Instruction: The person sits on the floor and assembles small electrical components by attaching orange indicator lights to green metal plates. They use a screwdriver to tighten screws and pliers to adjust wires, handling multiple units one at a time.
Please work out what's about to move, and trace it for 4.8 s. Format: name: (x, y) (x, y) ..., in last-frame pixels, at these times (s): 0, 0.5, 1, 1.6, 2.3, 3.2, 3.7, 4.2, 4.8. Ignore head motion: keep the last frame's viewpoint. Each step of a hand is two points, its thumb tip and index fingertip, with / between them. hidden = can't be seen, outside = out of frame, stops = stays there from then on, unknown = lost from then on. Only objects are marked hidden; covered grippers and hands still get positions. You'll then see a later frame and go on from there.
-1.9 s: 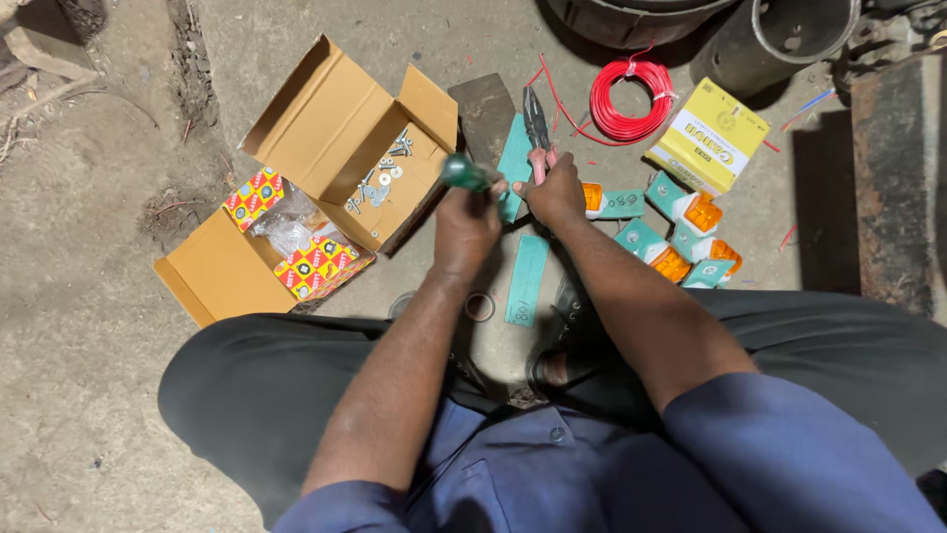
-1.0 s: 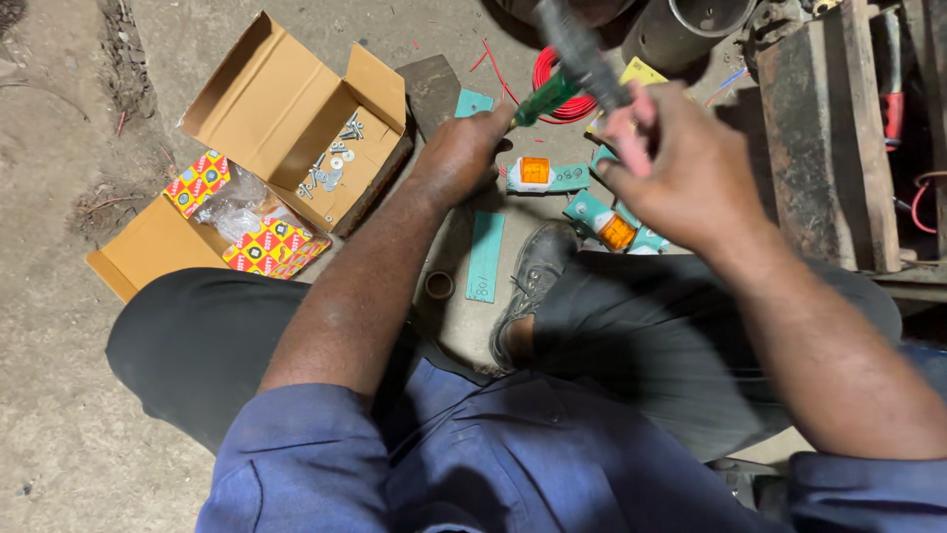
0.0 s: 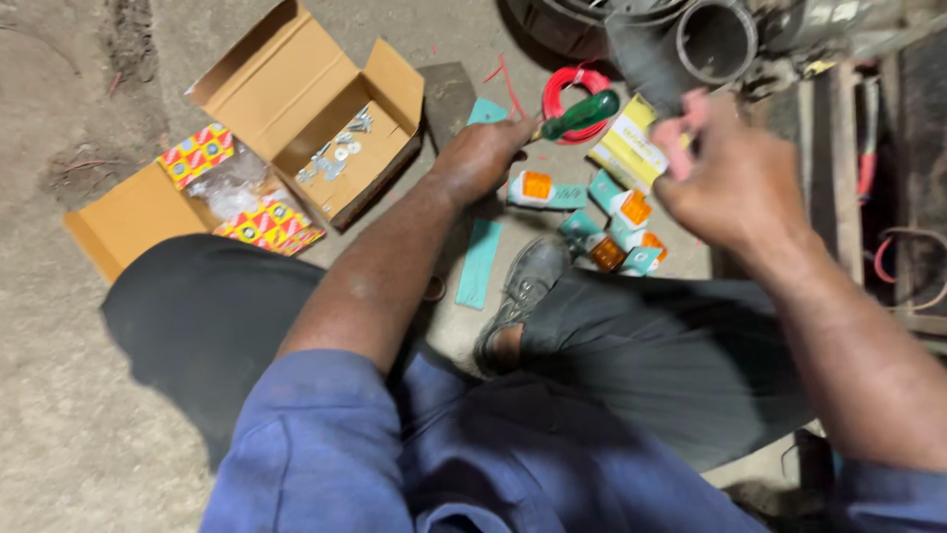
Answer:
green-handled screwdriver: (559, 126) (555, 128) (537, 118) (433, 67) (501, 196) (585, 189) (576, 178) (515, 175) (525, 195)
pink-handled pliers: (666, 101) (893, 108) (613, 131) (509, 247) (540, 259) stops
green plate with holes: (487, 116) (487, 116) (487, 116) (478, 145) (562, 84) (674, 22) (689, 33) (675, 64) (631, 89)
left hand: (516, 147)/(536, 127) (509, 153)/(529, 128) (499, 156)/(515, 135) (463, 105)/(447, 106) (460, 270)/(455, 211) (545, 263)/(557, 227) (539, 264)/(533, 209) (510, 215)/(479, 217) (498, 237)/(511, 221)
right hand: (682, 171)/(703, 117) (728, 115)/(793, 93) (609, 181)/(634, 160) (497, 260)/(520, 237) (574, 112)/(576, 100) (780, 25)/outside outside (773, 18)/(653, 23) (690, 47)/(622, 51)

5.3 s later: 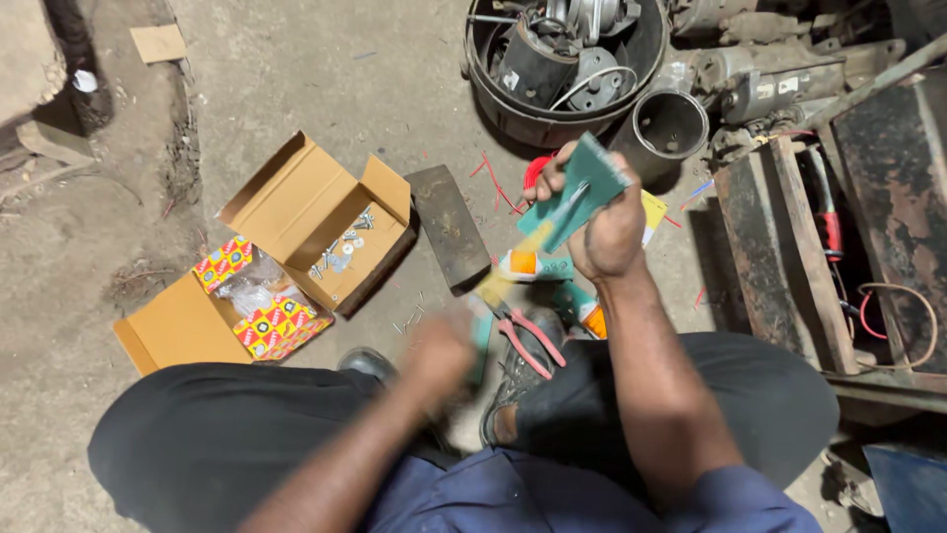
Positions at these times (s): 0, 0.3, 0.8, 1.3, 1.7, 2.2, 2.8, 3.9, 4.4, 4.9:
green-handled screwdriver: (500, 281) (466, 252) (465, 263) (489, 279) (551, 347) (524, 324) (513, 294) (459, 239) (445, 260) (433, 312)
green plate with holes: (573, 195) (593, 195) (587, 207) (601, 210) (580, 228) (582, 217) (599, 211) (597, 211) (620, 209) (568, 241)
left hand: (477, 298)/(468, 314) (444, 287)/(418, 286) (455, 282)/(419, 283) (491, 300)/(465, 288) (524, 319)/(519, 334) (497, 316)/(490, 336) (482, 285)/(459, 277) (471, 275)/(458, 268) (433, 307)/(437, 324) (427, 327)/(422, 319)
right hand: (619, 160)/(566, 165) (644, 158)/(585, 158) (629, 174)/(573, 178) (654, 177)/(590, 177) (651, 182)/(579, 185) (634, 181)/(576, 183) (653, 175)/(588, 175) (668, 176)/(597, 167) (703, 179)/(622, 174) (561, 216)/(561, 216)

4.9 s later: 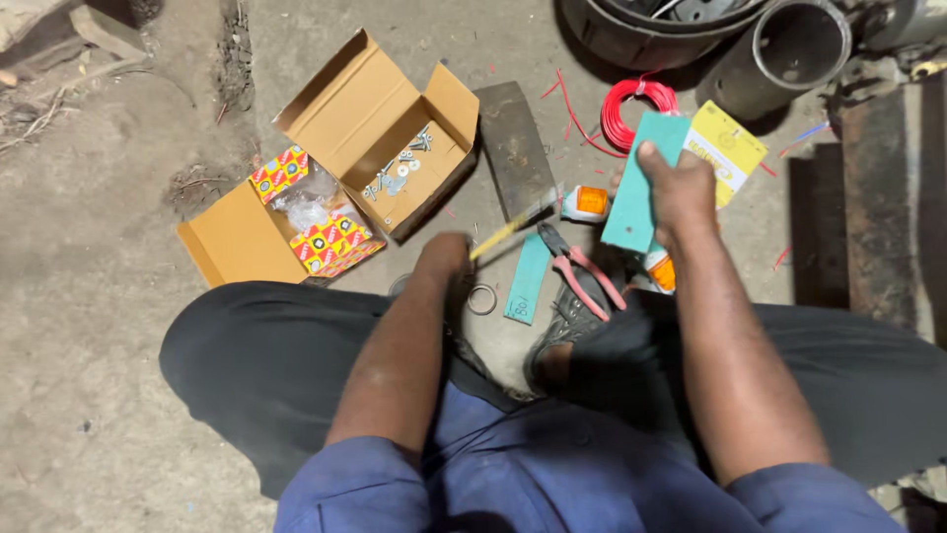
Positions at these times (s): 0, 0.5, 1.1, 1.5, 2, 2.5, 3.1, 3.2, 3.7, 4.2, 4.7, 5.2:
green-handled screwdriver: (485, 246) (483, 263) (446, 235) stops
green plate with holes: (645, 181) (594, 218) (565, 256) (549, 245) (528, 244) (511, 250) stops
orange and white indicator light: hidden hidden hidden hidden hidden (283, 185) (514, 148) (511, 143) (505, 169) (491, 151) (542, 154) (528, 189)
clear plastic wrapper: hidden hidden hidden hidden hidden (284, 186) (518, 154) (510, 147) (517, 176) (502, 173) (533, 161) (505, 171)
red and yellow patterned box: (308, 215) (308, 215) (315, 217) (325, 232) (324, 228) (314, 223) stops
brown cardboard box of screws: (397, 155) (397, 155) (397, 155) (402, 155) (403, 150) (383, 130) stops
left hand: (474, 261)/(469, 253) (474, 247)/(476, 246) (330, 202)/(330, 198) (360, 242)/(352, 238) (359, 266)/(356, 239) (266, 184)/(262, 187) (498, 148)/(481, 144) (476, 125)/(480, 112) (468, 130)/(476, 153) (441, 110)/(435, 123) (514, 166)/(484, 140) (505, 163)/(475, 159)
right hand: (643, 150)/(641, 151) (584, 200)/(588, 201) (561, 238)/(561, 235) (549, 239)/(557, 208) (537, 243)/(544, 197) (544, 224)/(553, 188) (515, 174)/(535, 104) (528, 178)/(542, 114) (539, 175)/(518, 136) (534, 174)/(529, 166) (563, 172)/(538, 143) (573, 165)/(527, 149)

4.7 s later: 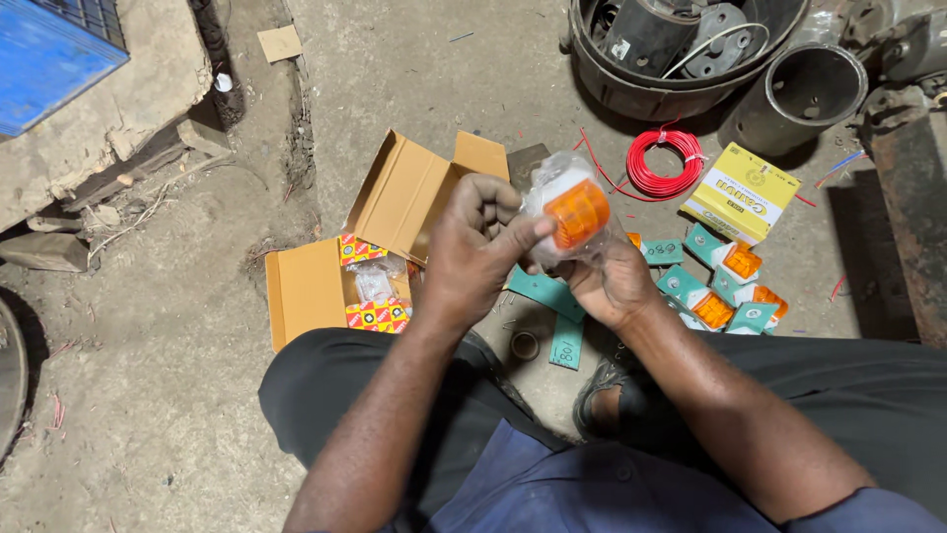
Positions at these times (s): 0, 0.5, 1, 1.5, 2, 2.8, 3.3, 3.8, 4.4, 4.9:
orange and white indicator light: (571, 209) (561, 241) (563, 276) (591, 276) (613, 275) (597, 278) (567, 280) (555, 288) stops
clear plastic wrapper: (564, 215) (539, 225) (526, 257) (363, 281) (386, 285) stops
left hand: (546, 223)/(517, 202) (538, 220)/(511, 218) (490, 221)/(471, 215) (343, 271)/(334, 267) (383, 274)/(373, 272) (574, 259)/(573, 268) (542, 225)/(543, 228) (533, 220)/(537, 227) (545, 235)/(548, 225) (554, 250)/(555, 253)
right hand: (593, 223)/(567, 197) (601, 216)/(558, 204) (586, 238)/(540, 234) (592, 238)/(571, 238) (622, 236)/(575, 226) (616, 249)/(582, 192) (599, 263)/(564, 210) (561, 259)/(548, 256) (564, 252)/(546, 253) (568, 241)/(563, 235)

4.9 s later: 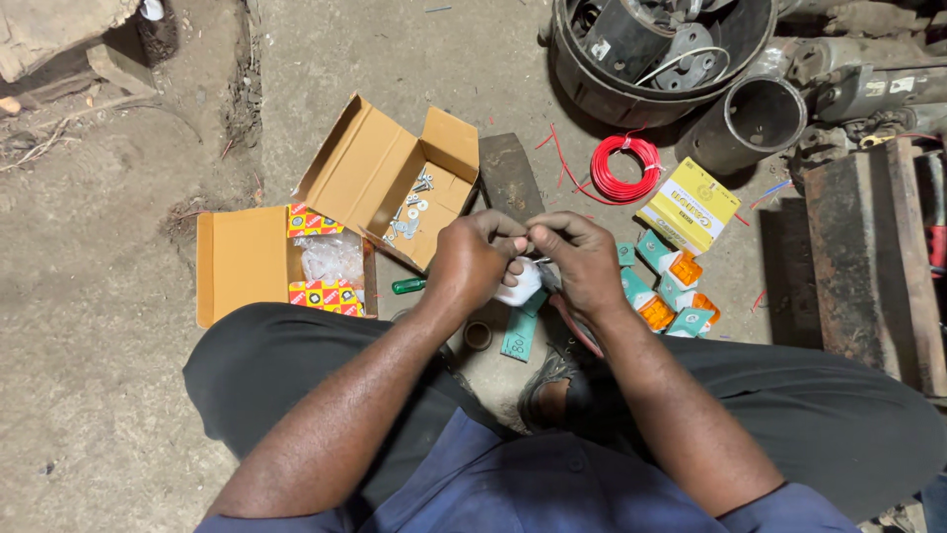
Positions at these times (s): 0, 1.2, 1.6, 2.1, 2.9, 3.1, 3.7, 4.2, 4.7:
green plate with holes: (533, 301) (533, 301) (533, 301) (492, 287) (526, 249) (526, 249) (530, 241) (532, 248) (537, 244)
orange and white indicator light: (519, 283) hidden (453, 239) (439, 232) hidden hidden hidden (480, 208) (498, 211)
left hand: (519, 241)/(520, 245) (525, 244)/(517, 239) (452, 199)/(444, 199) (438, 228)/(435, 227) (513, 225)/(508, 222) (512, 225)/(509, 220) (513, 224)/(508, 220) (518, 228)/(514, 217) (520, 229)/(518, 221)
right hand: (534, 234)/(529, 227) (531, 237)/(533, 231) (522, 284)/(530, 273) (512, 307)/(522, 282) (525, 267)/(523, 221) (522, 268)/(525, 216) (522, 268)/(537, 205) (522, 273)/(541, 205) (536, 250)/(551, 205)

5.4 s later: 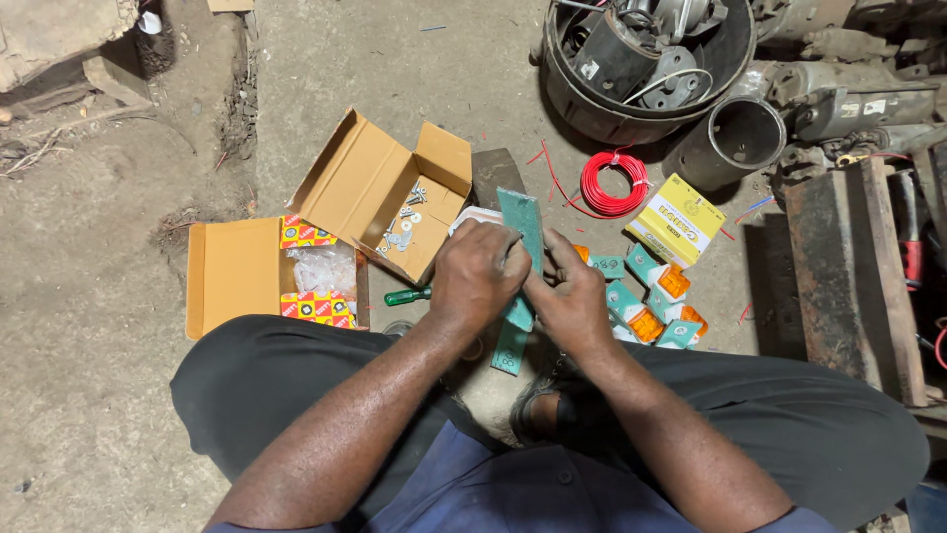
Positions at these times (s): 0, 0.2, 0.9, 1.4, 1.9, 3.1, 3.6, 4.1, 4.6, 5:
green plate with holes: (524, 252) (523, 251) (532, 250) (508, 225) (525, 262) (558, 273) (574, 131) (360, 186) (455, 246) (508, 260)
orange and white indicator light: (476, 221) (475, 222) (497, 224) (502, 255) (508, 285) (548, 283) (569, 193) (358, 218) (428, 231) (485, 246)
left hand: (520, 248)/(515, 237) (520, 248)/(513, 241) (517, 243)/(516, 235) (505, 238)/(504, 224) (522, 261)/(521, 233) (564, 305)/(545, 228) (606, 204)/(544, 113) (411, 210)/(313, 169) (413, 215)/(410, 166) (472, 246)/(472, 176)
right hand: (522, 267)/(537, 225) (520, 270)/(534, 226) (531, 261)/(546, 218) (527, 267)/(529, 224) (546, 261)/(542, 247) (593, 229)/(590, 216) (656, 206)/(811, 101) outside (499, 193)/(469, 161) (529, 221)/(529, 209)

